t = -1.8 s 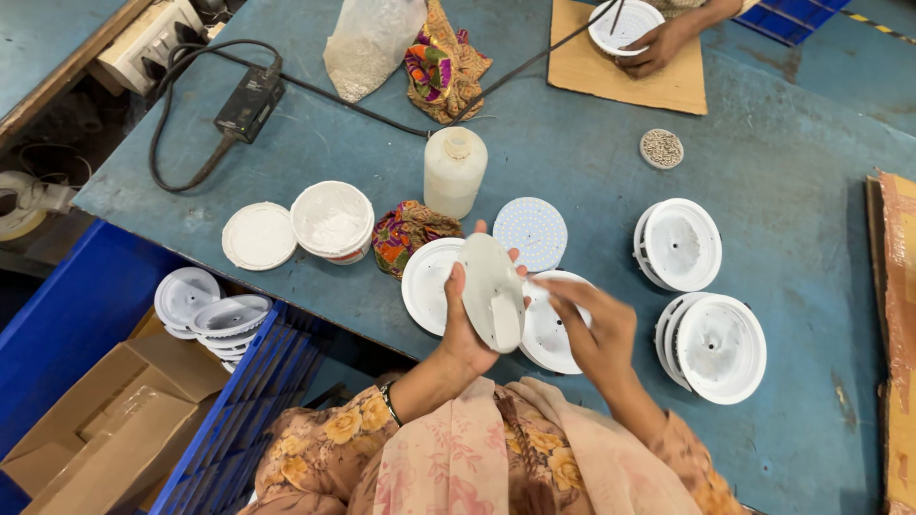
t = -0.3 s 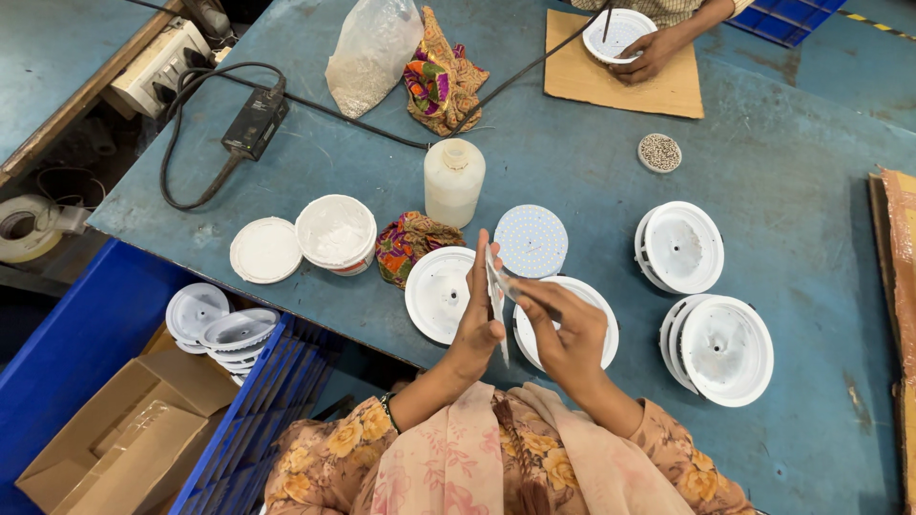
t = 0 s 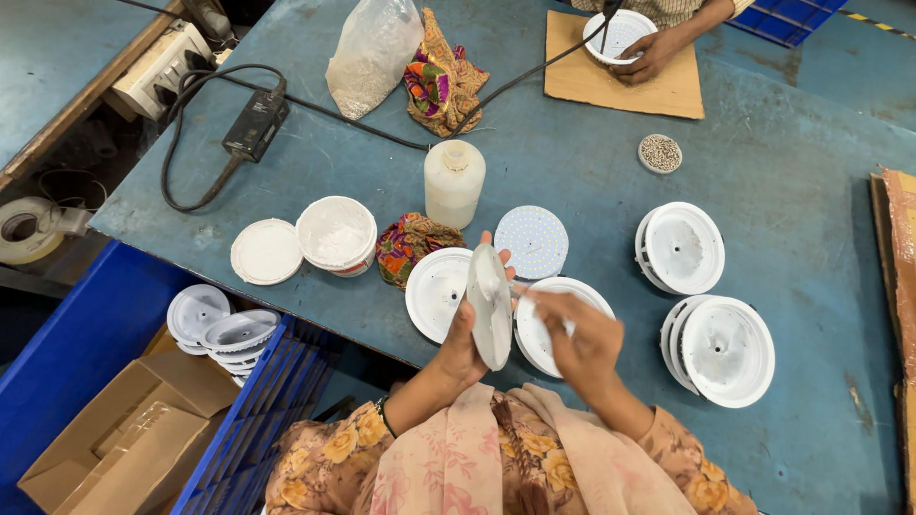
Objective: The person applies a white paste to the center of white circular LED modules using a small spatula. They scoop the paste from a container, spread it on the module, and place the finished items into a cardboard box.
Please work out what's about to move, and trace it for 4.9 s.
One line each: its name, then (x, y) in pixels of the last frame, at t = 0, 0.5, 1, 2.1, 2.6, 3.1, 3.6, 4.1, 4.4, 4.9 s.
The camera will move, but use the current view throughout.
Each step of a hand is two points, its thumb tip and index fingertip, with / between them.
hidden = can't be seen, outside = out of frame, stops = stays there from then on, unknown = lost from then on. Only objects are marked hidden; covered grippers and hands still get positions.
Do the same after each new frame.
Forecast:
round LED board: (490, 305) (485, 303) (463, 288) (464, 289) (463, 284) (455, 279) (471, 301) (469, 298) (471, 303) (461, 297)
small metal spatula: (518, 292) (499, 275) (497, 313) (492, 346) (476, 350) (469, 349) (482, 303) (467, 303) (488, 279) (457, 296)
left hand: (459, 313)/(484, 242) (442, 293)/(479, 240) (421, 276)/(455, 229) (408, 262)/(458, 226) (421, 263)/(451, 226) (401, 257)/(447, 218) (432, 305)/(471, 233) (425, 312)/(462, 232) (427, 310)/(462, 230) (422, 306)/(457, 236)
right hand: (540, 301)/(530, 286) (527, 295)/(511, 273) (521, 322)/(508, 310) (527, 353)/(509, 347) (517, 365)/(498, 351) (512, 354)/(493, 339) (512, 304)/(505, 288) (493, 323)/(491, 305) (499, 299)/(493, 282) (482, 320)/(472, 300)

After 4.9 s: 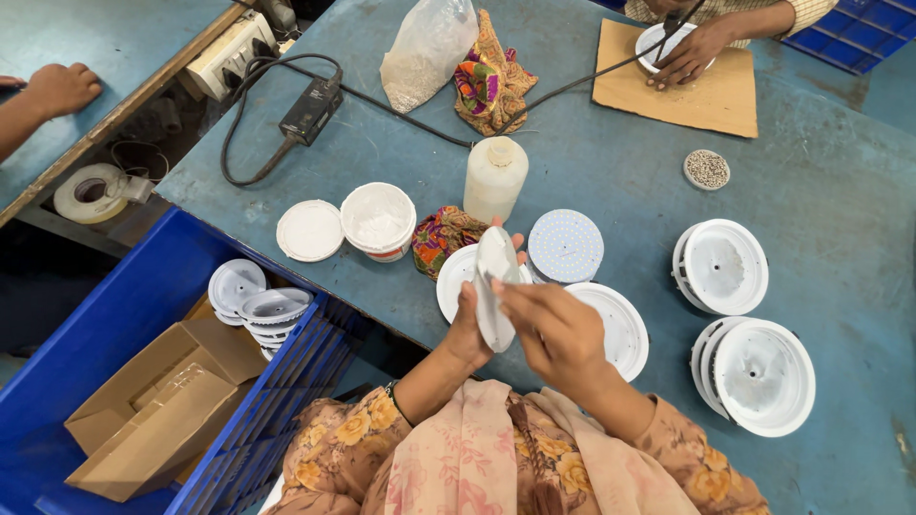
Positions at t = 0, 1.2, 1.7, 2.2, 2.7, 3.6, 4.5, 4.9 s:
round LED board: (497, 286) (476, 277) (347, 294) (374, 302) (372, 287) (363, 270) (388, 264) (393, 260)
small metal spatula: (494, 283) (503, 275) (510, 229) hidden hidden (357, 224) (389, 223) (417, 265)
left hand: (460, 288)/(497, 227) (427, 249)/(481, 218) (295, 291)/(337, 249) (320, 283)/(365, 269) (319, 266)/(371, 257) (299, 253)/(361, 223) (338, 231)/(392, 218) (346, 225)/(404, 211)
right hand: (516, 309)/(508, 288) (528, 298)/(516, 278) (524, 231)/(513, 219) (380, 222)/(364, 226) (386, 236)/(377, 240) (390, 223)/(366, 213) (423, 242)/(403, 223) (454, 272)/(430, 259)

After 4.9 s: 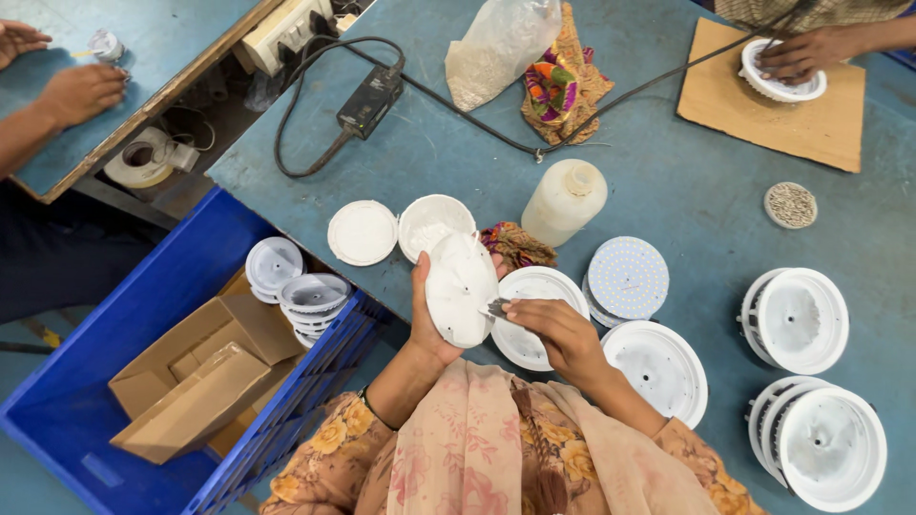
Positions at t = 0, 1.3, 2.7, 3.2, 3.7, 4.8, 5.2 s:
round LED board: (462, 289) (514, 295) (552, 316) (550, 312) (550, 312) (552, 313) (592, 323)
small metal spatula: (495, 308) (562, 308) (726, 370) (761, 408) (725, 425) (729, 407) (758, 412)
white round lamp housing: (540, 316) (540, 316) (540, 316) (540, 316) (540, 316) (549, 313) (589, 324)
left hand: (420, 253)/(479, 237) (525, 327)/(527, 250) (578, 367)/(580, 288) (634, 390)/(632, 363) (645, 373)/(647, 352) (510, 304)/(494, 263) (537, 296)/(537, 270)
right hand: (534, 318)/(512, 306) (585, 319)/(576, 305) (754, 386)/(742, 376) (786, 427)/(775, 412) (751, 442)/(739, 433) (755, 422)/(746, 413) (787, 431)/(778, 420)

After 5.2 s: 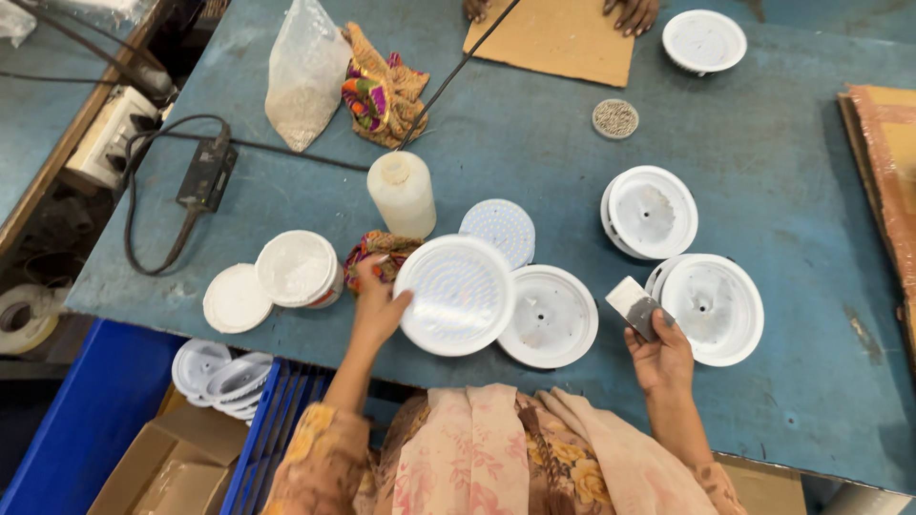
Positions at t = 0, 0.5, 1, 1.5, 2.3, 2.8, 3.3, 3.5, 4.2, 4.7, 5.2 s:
round LED board: (454, 293) (533, 137) outside stops
small metal spatula: (635, 308) (679, 362) (666, 307) (629, 305) (606, 305) (494, 266) (413, 269) (382, 270) (276, 274) (312, 258) (327, 247)
white round lamp housing: (454, 295) (539, 127) outside stops
white round lamp housing: (545, 315) (545, 315) (545, 315) (545, 315) (549, 311) (425, 311) (413, 314) stops
colorful patterned rag: (376, 256) (376, 256) (388, 258) (391, 255) (367, 278) stops
left hand: (412, 290)/(395, 267) (521, 147)/(479, 122) (422, 274)/(398, 250) (404, 265)/(397, 260) (513, 295)/(499, 281) (390, 333)/(377, 328) (322, 312)/(253, 304) (325, 301)/(256, 294) stops
right hand: (661, 313)/(653, 307) (706, 376)/(700, 365) (687, 314)/(682, 305) (655, 309)/(646, 303) (636, 307)/(629, 304) (513, 258)/(503, 252) (289, 277)/(270, 282) (286, 285)/(276, 292) (277, 276)/(272, 276) (315, 256)/(308, 257) (346, 236)/(338, 234)

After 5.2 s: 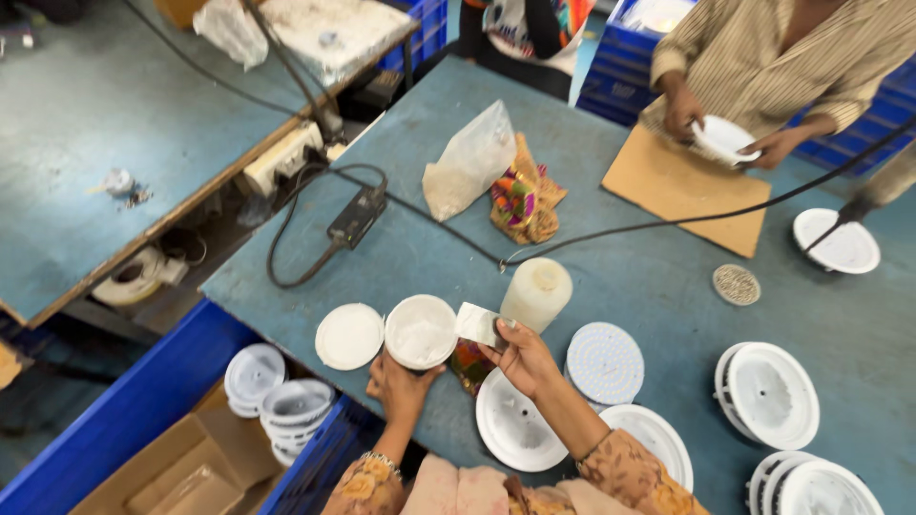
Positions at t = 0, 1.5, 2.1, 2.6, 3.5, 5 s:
small metal spatula: (481, 326) (613, 415) (584, 420) (559, 439) (537, 435) (560, 445)
white round lamp housing: (527, 416) (545, 412) (540, 425) (525, 439) (511, 450) (528, 448)
left hand: (445, 370)/(390, 339) (516, 387)/(517, 368) (514, 402)/(514, 376) (501, 410)/(503, 390) (485, 414)/(487, 400) (497, 423)/(494, 401)
right hand: (503, 323)/(494, 318) (634, 425)/(627, 415) (605, 431)/(599, 416) (562, 448)/(561, 432) (537, 439)/(537, 423) (558, 452)/(564, 440)

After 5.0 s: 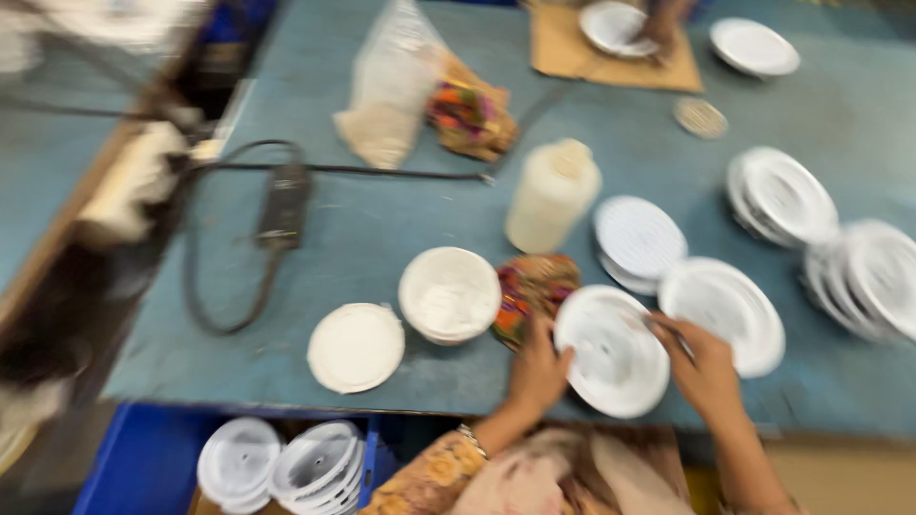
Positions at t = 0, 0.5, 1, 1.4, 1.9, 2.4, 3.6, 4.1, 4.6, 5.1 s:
small metal spatula: (651, 325) (630, 327) (630, 333) (614, 333) (638, 337) (645, 335) (607, 359) (615, 355) (632, 350) (630, 376)
white round lamp housing: (611, 351) (594, 349) (600, 366) (592, 368) (608, 375) (610, 374) (597, 369) stops
left hand: (569, 346)/(552, 327) (553, 339)/(543, 350) (551, 356)/(540, 360) (546, 336)/(534, 323) (547, 369)/(529, 327) (548, 338)/(562, 329) (562, 343)/(557, 329) stops
right hand: (655, 331)/(650, 318) (645, 345)/(637, 326) (641, 342)/(630, 326) (631, 337)/(621, 323) (654, 340)/(640, 328) (652, 338)/(638, 325) (636, 383)/(612, 357) (651, 375)/(623, 358) (649, 364)/(632, 351) (661, 394)/(632, 376)

